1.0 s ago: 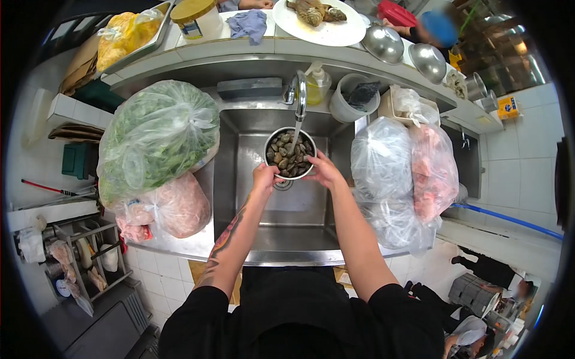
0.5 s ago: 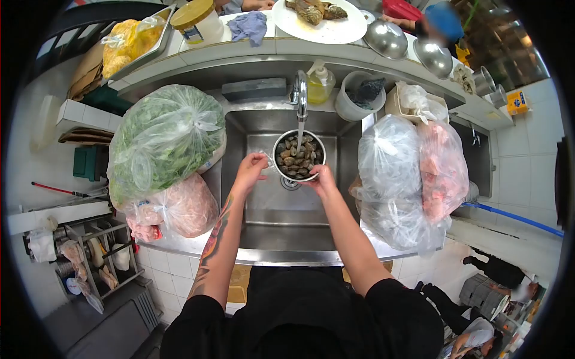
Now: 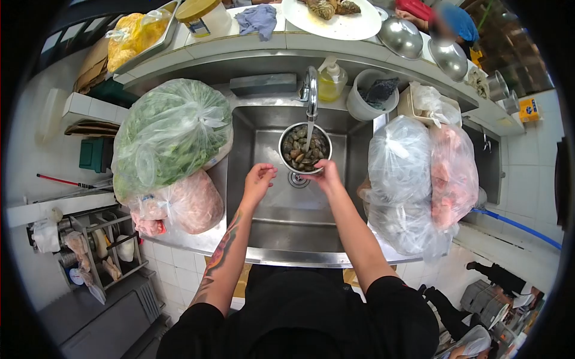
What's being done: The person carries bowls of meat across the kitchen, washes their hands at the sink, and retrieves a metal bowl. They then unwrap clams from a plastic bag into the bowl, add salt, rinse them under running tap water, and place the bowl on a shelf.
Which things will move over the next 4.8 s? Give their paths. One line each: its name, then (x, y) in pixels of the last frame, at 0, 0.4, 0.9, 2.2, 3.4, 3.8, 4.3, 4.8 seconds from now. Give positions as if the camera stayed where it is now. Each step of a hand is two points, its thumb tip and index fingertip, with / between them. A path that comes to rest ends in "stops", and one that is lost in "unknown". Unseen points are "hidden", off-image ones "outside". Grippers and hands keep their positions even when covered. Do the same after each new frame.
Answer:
metal bowl of clams: (305, 148) (305, 145) (305, 153) (318, 226) outside (371, 358) (360, 346) (359, 346)
left hand: (272, 170)/(272, 167) (280, 156)/(280, 153) (288, 114)/(285, 106) (293, 216)/(287, 213) (383, 344)/(386, 341) (361, 290)/(361, 284) (338, 295)/(334, 291) (351, 305)/(347, 302)
right hand: (315, 166)/(319, 150) (315, 164)/(325, 143) (318, 170)/(323, 150) (327, 230)/(340, 203) (372, 356)/(374, 353) (355, 352)/(355, 351) (348, 339)/(348, 338) (350, 340)/(351, 339)

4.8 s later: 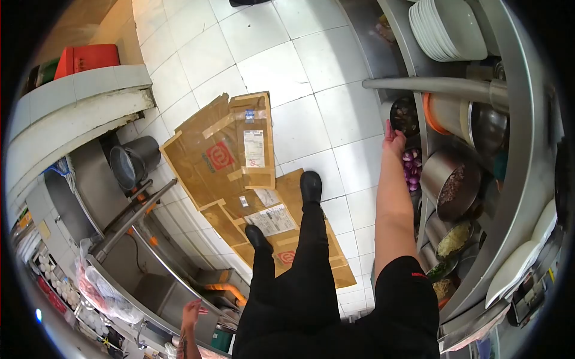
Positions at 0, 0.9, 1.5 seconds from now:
metal bowl of clams: (404, 117) (330, 284) hidden
left hand: (198, 303)/(201, 301) (200, 320)/(202, 316) (174, 345)/(170, 344)
right hand: (396, 130)/(396, 123) (271, 277)/(270, 280) (145, 331)/(139, 328)

